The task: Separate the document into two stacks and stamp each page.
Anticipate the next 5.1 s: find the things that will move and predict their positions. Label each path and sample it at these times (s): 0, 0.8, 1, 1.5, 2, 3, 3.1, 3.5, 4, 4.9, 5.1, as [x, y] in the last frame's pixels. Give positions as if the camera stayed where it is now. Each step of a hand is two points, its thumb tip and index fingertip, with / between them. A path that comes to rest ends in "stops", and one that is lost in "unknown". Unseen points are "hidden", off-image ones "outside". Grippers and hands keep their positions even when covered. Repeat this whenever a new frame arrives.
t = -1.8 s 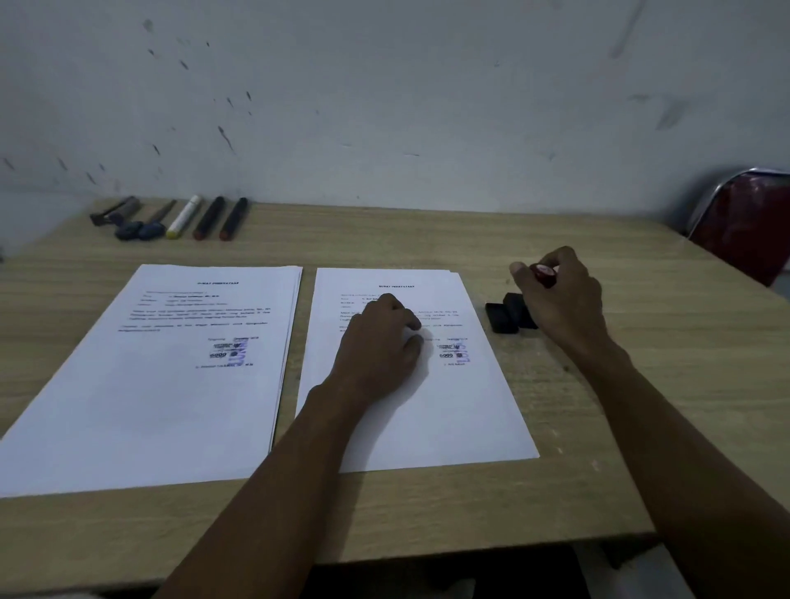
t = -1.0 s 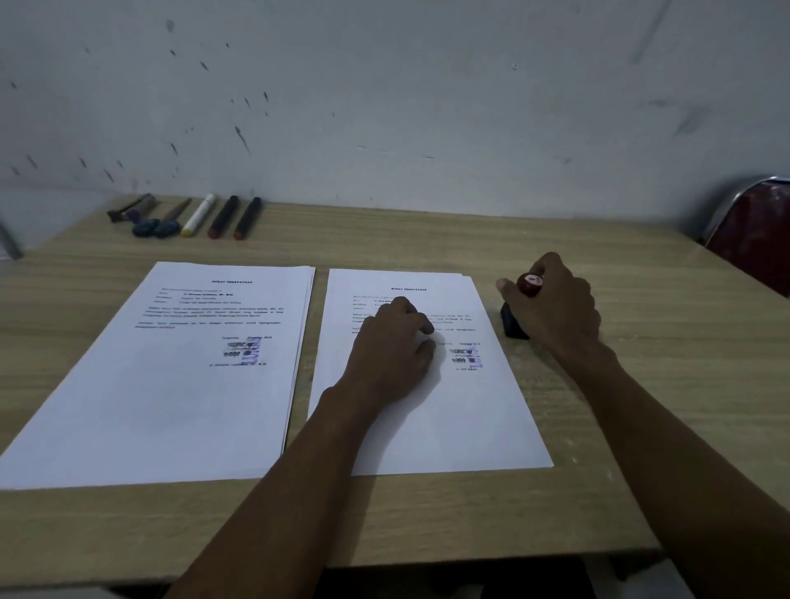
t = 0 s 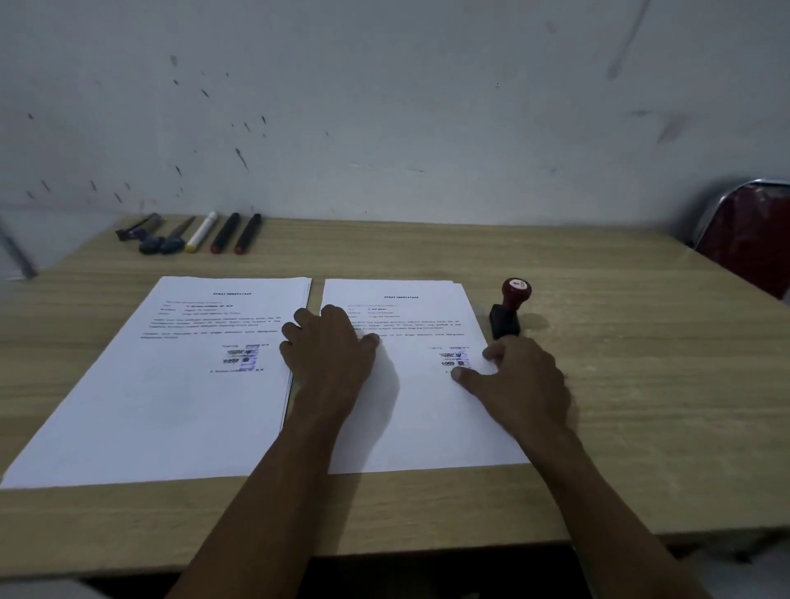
rubber stamp with red handle: [510, 305] [510, 305] [510, 305] [510, 305] [510, 305] [510, 305] [510, 305] [510, 305] [510, 305] [487, 350] [481, 380]
white sheet with short statement: [410, 371] [410, 371] [410, 373] [416, 370] [330, 320] [200, 372] [200, 374] [190, 368] stops
left hand: [372, 332]/[333, 326] [348, 325]/[319, 304] [358, 330]/[321, 311] [345, 302]/[344, 303] [246, 265]/[246, 262] [152, 328]/[130, 303] [153, 330]/[125, 298] [192, 304]/[181, 278] [407, 311]/[405, 295] [431, 336]/[424, 320] [450, 356]/[441, 339]
right hand: [453, 366]/[485, 351] [455, 366]/[486, 354] [443, 372]/[490, 378] [443, 373]/[490, 346] [401, 331]/[403, 337] [268, 360]/[291, 358] [267, 361]/[292, 357] [304, 336]/[324, 336] [494, 309]/[510, 281] [480, 334]/[483, 333] [464, 358]/[484, 362]

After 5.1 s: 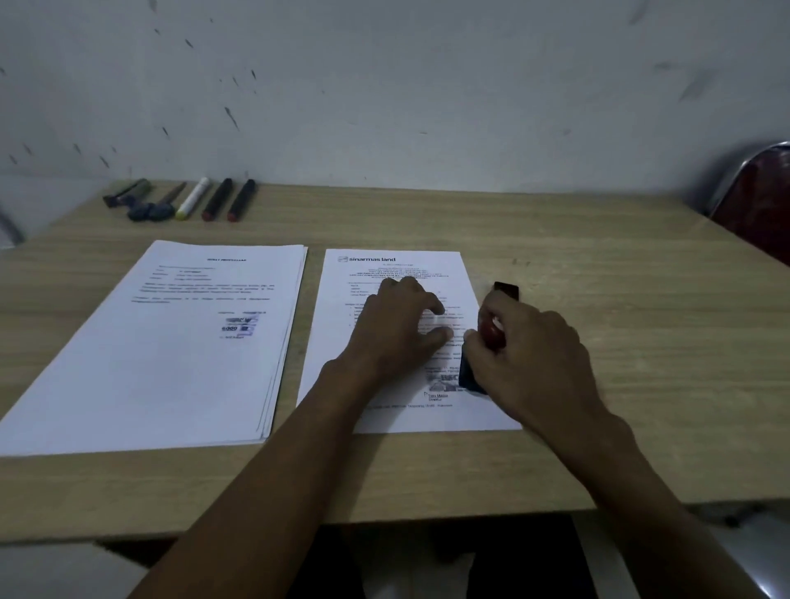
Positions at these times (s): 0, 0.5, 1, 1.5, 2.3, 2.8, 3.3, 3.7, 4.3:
rubber stamp with red handle: [483, 351] [473, 358] [468, 361] [461, 370] [492, 331] [520, 273] [510, 274] stops
Sinarmas Land letterhead sheet: [401, 336] [401, 336] [401, 336] [401, 336] [401, 336] [401, 336] [401, 336] [416, 334] [420, 337]
left hand: [451, 327]/[442, 309] [452, 330]/[443, 314] [447, 326]/[441, 313] [448, 330]/[442, 314] [439, 305]/[431, 297] [423, 288]/[418, 284] [421, 287]/[416, 284] [420, 290]/[415, 286] [394, 308]/[338, 304]
right hand: [466, 329]/[486, 332] [459, 343]/[470, 343] [446, 327]/[476, 344] [456, 325]/[477, 347] [488, 295]/[493, 308] [509, 244]/[526, 246] [483, 264]/[514, 253] [490, 292]/[524, 245] [465, 342]/[509, 339]

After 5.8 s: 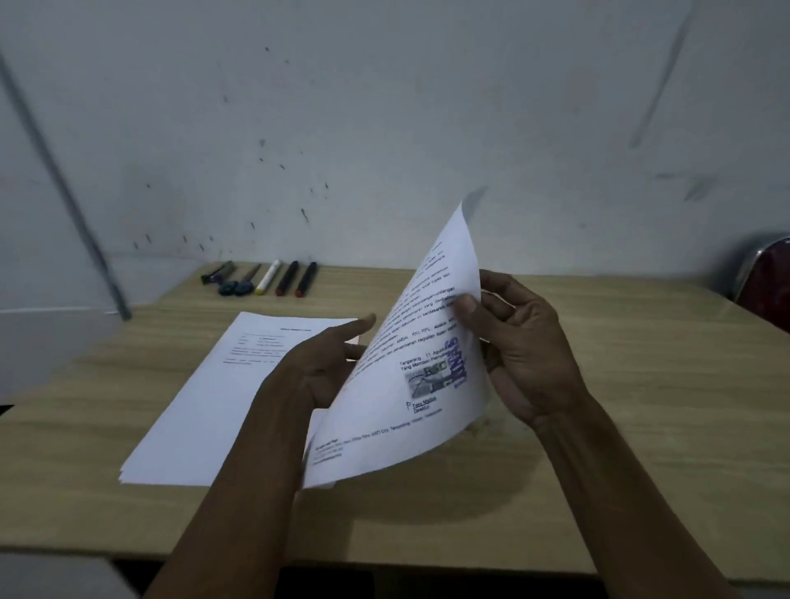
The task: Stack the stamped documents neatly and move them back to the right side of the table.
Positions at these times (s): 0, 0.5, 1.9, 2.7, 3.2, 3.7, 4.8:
Sinarmas Land letterhead sheet: [417, 358] [301, 342] [276, 398] [293, 315] [351, 296] [355, 296] [590, 299]
stack of white documents: [232, 395] [232, 395] [285, 406] [302, 317] [356, 298] [358, 298] [584, 300]
left hand: [386, 324]/[388, 352] [234, 319]/[228, 321] [251, 372]/[224, 351] [233, 297]/[229, 264] [291, 296]/[286, 264] [300, 317]/[301, 295] [547, 291]/[526, 271]
right hand: [461, 307]/[456, 276] [367, 343]/[376, 349] [319, 387]/[342, 388] [382, 309]/[377, 299] [438, 302]/[433, 292] [436, 321]/[424, 316] [652, 283]/[640, 282]

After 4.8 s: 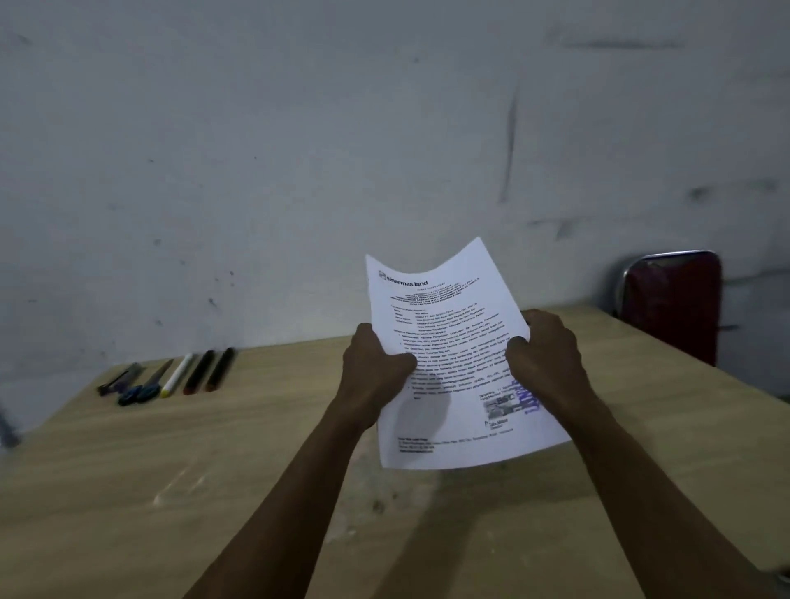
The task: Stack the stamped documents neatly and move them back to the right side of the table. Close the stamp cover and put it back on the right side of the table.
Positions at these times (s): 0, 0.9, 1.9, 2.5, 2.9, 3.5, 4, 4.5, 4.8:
rubber stamp with red handle: [446, 407] [446, 407] [446, 407] [446, 407] [446, 407] [446, 407] [449, 398] [446, 395] [435, 385]
black stamp cover: [452, 430] [452, 430] [452, 430] [452, 430] [452, 430] [452, 430] [448, 416] [433, 411] [416, 395]
Sinarmas Land letterhead sheet: [457, 361] [578, 366] [572, 348] [575, 347] [573, 339] stops
stack of white documents: [457, 361] [578, 366] [572, 348] [574, 347] [572, 339] stops
left hand: [418, 360]/[407, 340] [553, 353]/[530, 344] [552, 335]/[540, 333] [548, 332]/[536, 331] [554, 322]/[530, 319] [498, 309]/[493, 305] [388, 385]/[390, 381] [419, 418]/[404, 390] [433, 419]/[416, 368]
right hand: [510, 335]/[503, 335] [614, 346]/[616, 338] [608, 333]/[611, 329] [613, 334]/[609, 324] [607, 333]/[607, 315] [519, 375]/[515, 356] [427, 424]/[453, 389] [428, 414]/[442, 405] [421, 399]/[416, 398]

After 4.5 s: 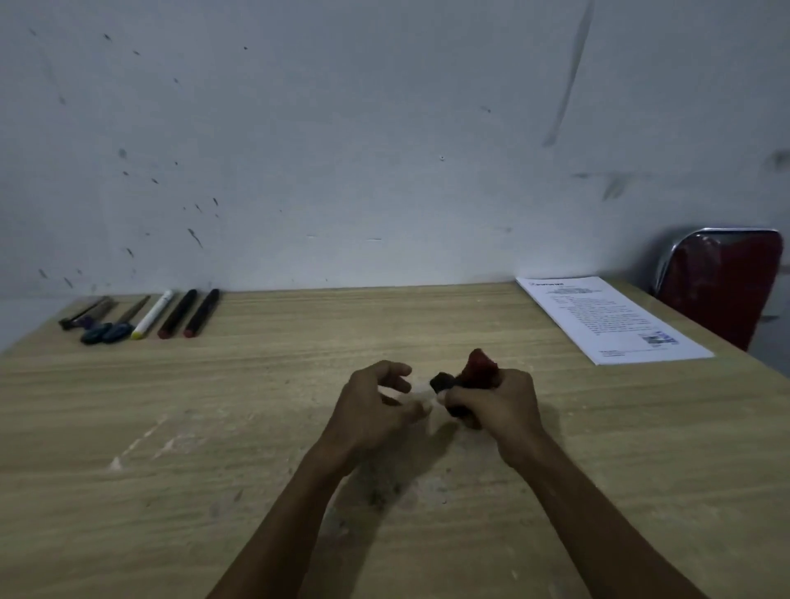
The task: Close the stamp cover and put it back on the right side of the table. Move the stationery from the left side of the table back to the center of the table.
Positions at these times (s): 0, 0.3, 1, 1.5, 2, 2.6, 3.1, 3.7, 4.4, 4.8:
rubber stamp with red handle: [464, 377] [456, 368] [457, 365] [508, 338] [524, 293] [517, 274] stops
black stamp cover: [444, 392] [429, 376] [429, 371] [488, 349] [516, 304] [510, 286] [515, 291] stops
left hand: [429, 402]/[413, 365] [448, 408]/[432, 342] [449, 399]/[434, 340] [473, 372]/[457, 328] [469, 324]/[466, 305] [457, 307]/[457, 294] [455, 303]/[454, 288] [381, 309]/[380, 292] [171, 323]/[175, 319] [165, 306]/[168, 310]
right hand: [439, 396]/[456, 387] [435, 381]/[428, 377] [434, 375]/[429, 374] [485, 356]/[496, 354] [519, 300]/[529, 309] [510, 281]/[523, 287] [506, 292]/[528, 283] [412, 304]/[423, 295] [233, 339]/[239, 327] [201, 318]/[206, 310]

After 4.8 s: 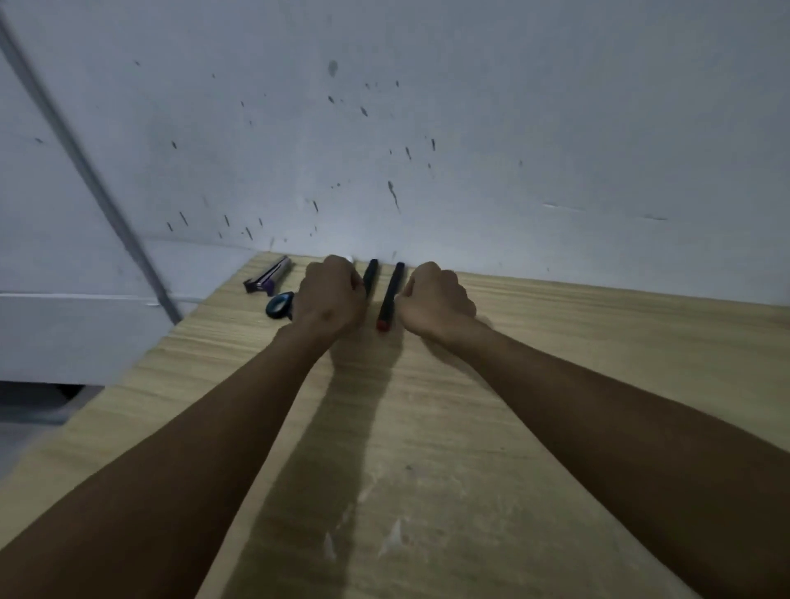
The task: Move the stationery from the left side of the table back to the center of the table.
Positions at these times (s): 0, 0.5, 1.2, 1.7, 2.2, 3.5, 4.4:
black marker with red end: [368, 283] [370, 283] [517, 434] outside outside hidden hidden
black marker with red end: [390, 296] [396, 299] [619, 441] outside outside outside hidden
left hand: [359, 285]/[360, 290] [370, 286]/[356, 276] [527, 430]/[503, 436] outside outside outside/[768, 562] [278, 297]/[278, 308]
right hand: [401, 310]/[407, 299] [392, 295]/[404, 285] [615, 444]/[637, 455] outside outside outside [354, 341]/[361, 332]

